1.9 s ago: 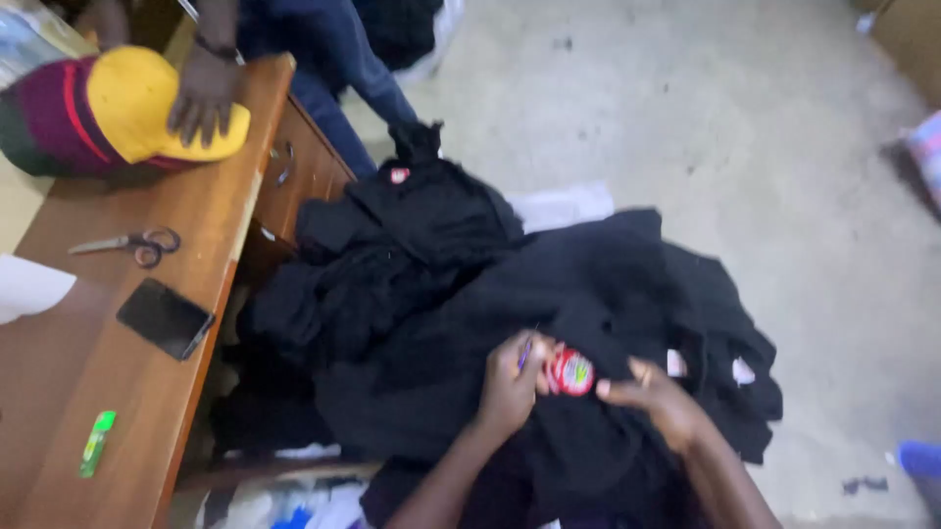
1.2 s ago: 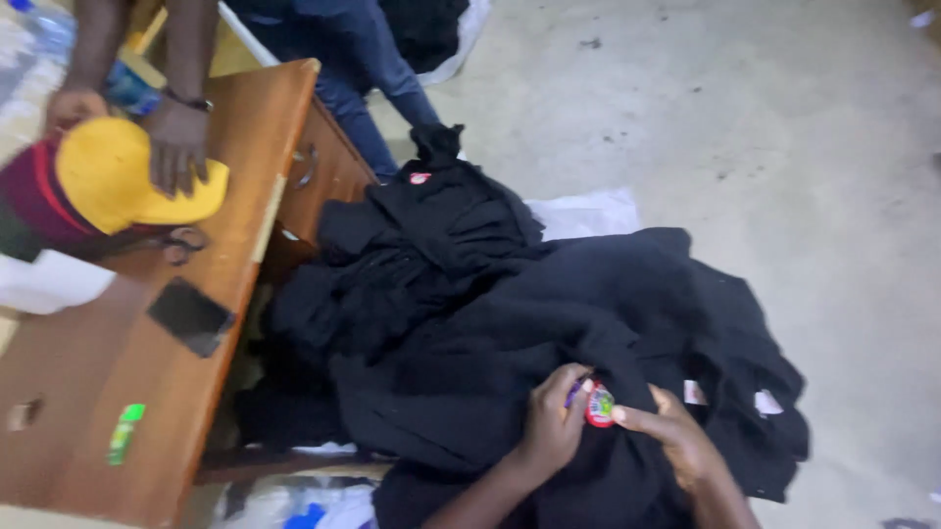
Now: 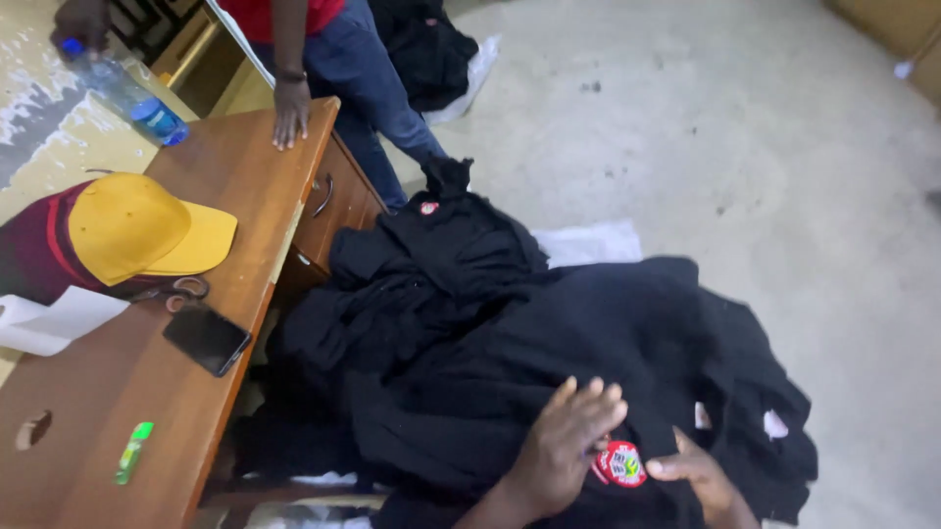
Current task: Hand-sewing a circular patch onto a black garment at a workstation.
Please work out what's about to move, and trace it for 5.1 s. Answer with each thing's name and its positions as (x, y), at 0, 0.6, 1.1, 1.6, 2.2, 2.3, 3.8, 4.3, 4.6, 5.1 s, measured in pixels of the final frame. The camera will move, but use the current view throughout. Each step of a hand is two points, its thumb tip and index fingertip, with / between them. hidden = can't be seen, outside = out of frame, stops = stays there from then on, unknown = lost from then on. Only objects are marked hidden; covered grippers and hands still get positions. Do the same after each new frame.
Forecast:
purple thread snips: (557, 414) (522, 440) (570, 430) (582, 434) (576, 435) (579, 435) (584, 426) (606, 462) (590, 454) (583, 454)
black garment with round red patch: (581, 397) (570, 392) (570, 380) (573, 388) (572, 387) (571, 390) (571, 393) (575, 381) (569, 383) (568, 386)
left hand: (596, 437)/(623, 415) (536, 434)/(531, 391) (576, 444)/(569, 415) (578, 444)/(579, 421) (580, 443)/(579, 415) (581, 440)/(580, 413) (576, 429)/(583, 409) (606, 461)/(607, 443) (595, 467)/(602, 441) (596, 461)/(584, 439)
right hand: (643, 459)/(623, 411) (641, 453)/(625, 421) (630, 443)/(618, 421) (633, 441)/(616, 416) (631, 444)/(615, 418) (632, 440)/(622, 416) (637, 440)/(634, 416) (647, 417)/(629, 401) (647, 396)/(660, 382) (631, 413)/(642, 395)

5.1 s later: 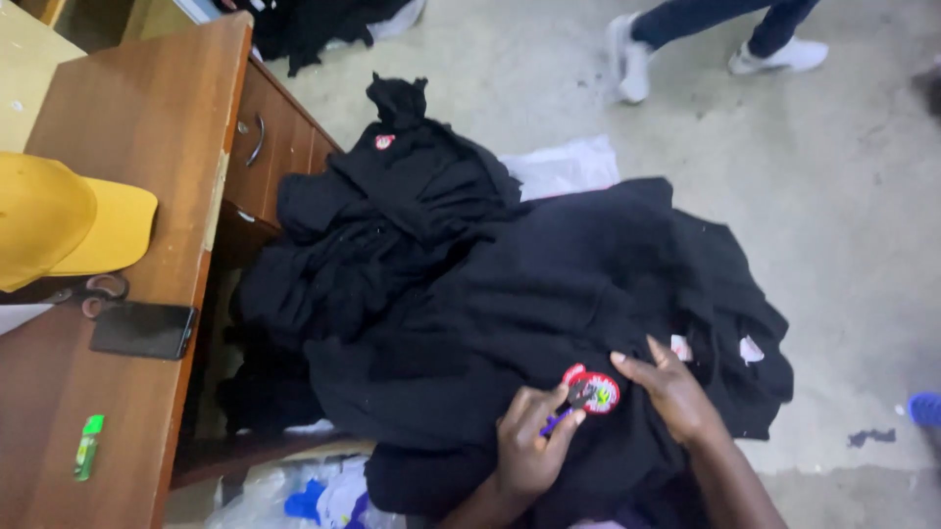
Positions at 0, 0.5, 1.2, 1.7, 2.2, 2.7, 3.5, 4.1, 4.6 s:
purple thread snips: (565, 410) (563, 413) (565, 398) (565, 412) (568, 415) (583, 397) (564, 396) (543, 376) (541, 369)
left hand: (578, 415)/(565, 394) (581, 408)/(566, 387) (581, 406)/(570, 385) (580, 409)/(566, 386) (583, 411)/(568, 386) (583, 408)/(581, 388) (570, 398)/(561, 384) (555, 385)/(559, 364) (549, 380)/(563, 371)
right hand: (614, 360)/(626, 336) (617, 356)/(609, 335) (623, 367)/(638, 351) (619, 367)/(629, 350) (628, 378)/(620, 357) (620, 366)/(623, 343) (621, 359)/(636, 348) (609, 367)/(599, 357) (615, 366)/(605, 354)

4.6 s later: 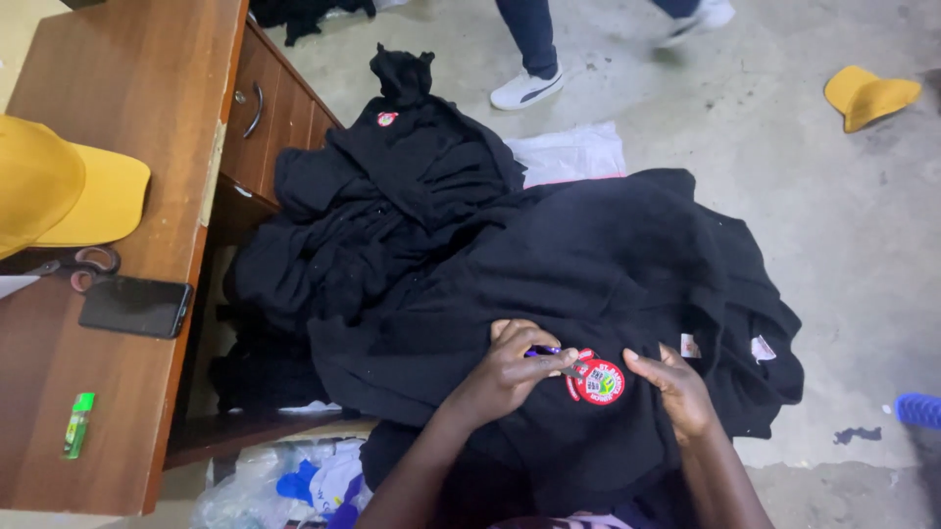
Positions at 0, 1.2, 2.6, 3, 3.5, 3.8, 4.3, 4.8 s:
purple thread snips: (551, 354) (565, 357) (557, 378) (554, 371) (558, 369) (561, 372) (559, 379) (557, 378)
left hand: (558, 365)/(575, 357) (575, 364)/(585, 350) (566, 387)/(581, 376) (566, 381)/(579, 367) (569, 380)/(579, 365) (574, 372)/(588, 369) (568, 386)/(582, 371) (569, 382)/(582, 370)

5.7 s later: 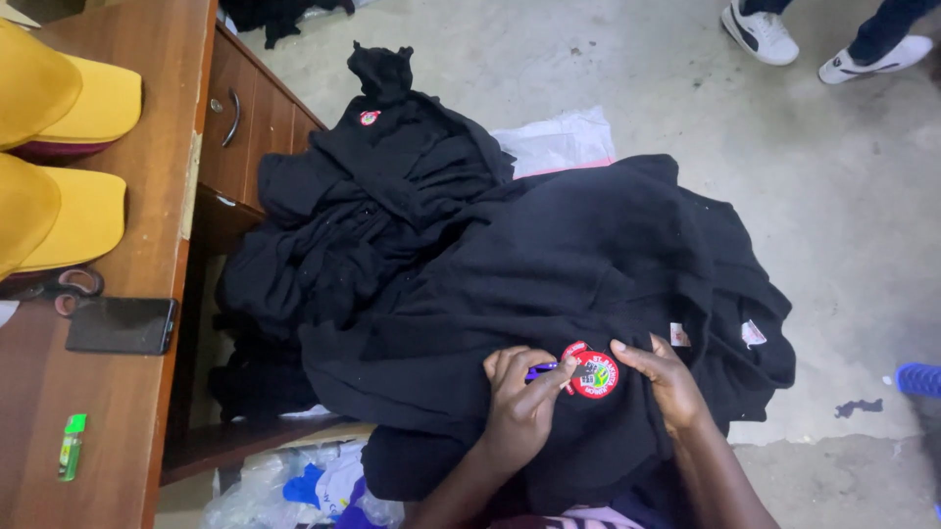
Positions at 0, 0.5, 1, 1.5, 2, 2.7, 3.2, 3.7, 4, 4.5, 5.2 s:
left hand: (565, 373)/(574, 366) (561, 374)/(577, 368) (558, 385)/(574, 368) (561, 387)/(575, 373) (555, 389)/(571, 369) (557, 390)/(574, 371) (559, 389)/(576, 372) (565, 386)/(577, 373) (560, 378)/(579, 372) (565, 375)/(579, 372) (562, 384)/(579, 373)

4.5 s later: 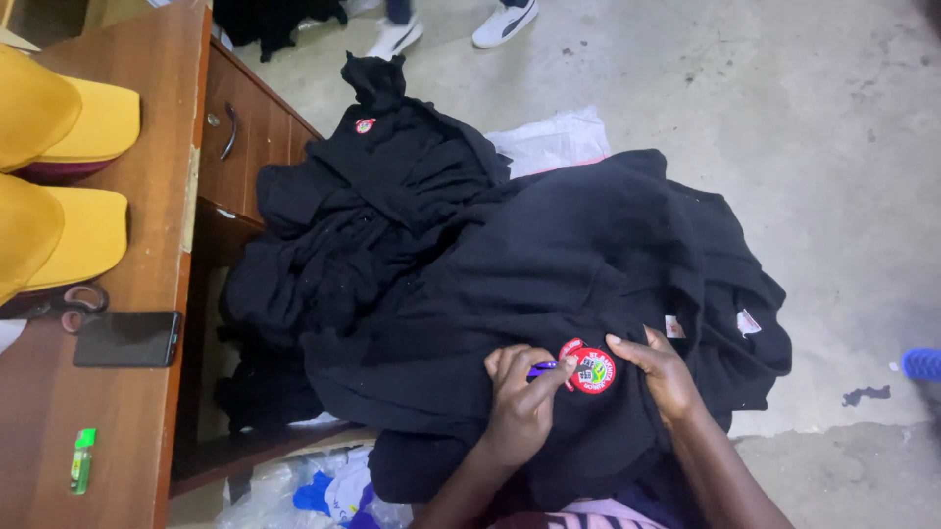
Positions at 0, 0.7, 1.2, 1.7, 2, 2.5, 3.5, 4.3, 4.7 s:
purple thread snips: (550, 367) (549, 370) (558, 373) (555, 372) (556, 371) (559, 371) (580, 391) (582, 385) (577, 384)
left hand: (562, 370)/(575, 366) (559, 379)/(575, 367) (570, 380)/(587, 369) (565, 376)/(581, 366) (566, 375)/(580, 362) (566, 375)/(585, 366) (579, 401)/(580, 374) (578, 391)/(579, 371) (578, 391)/(580, 370)

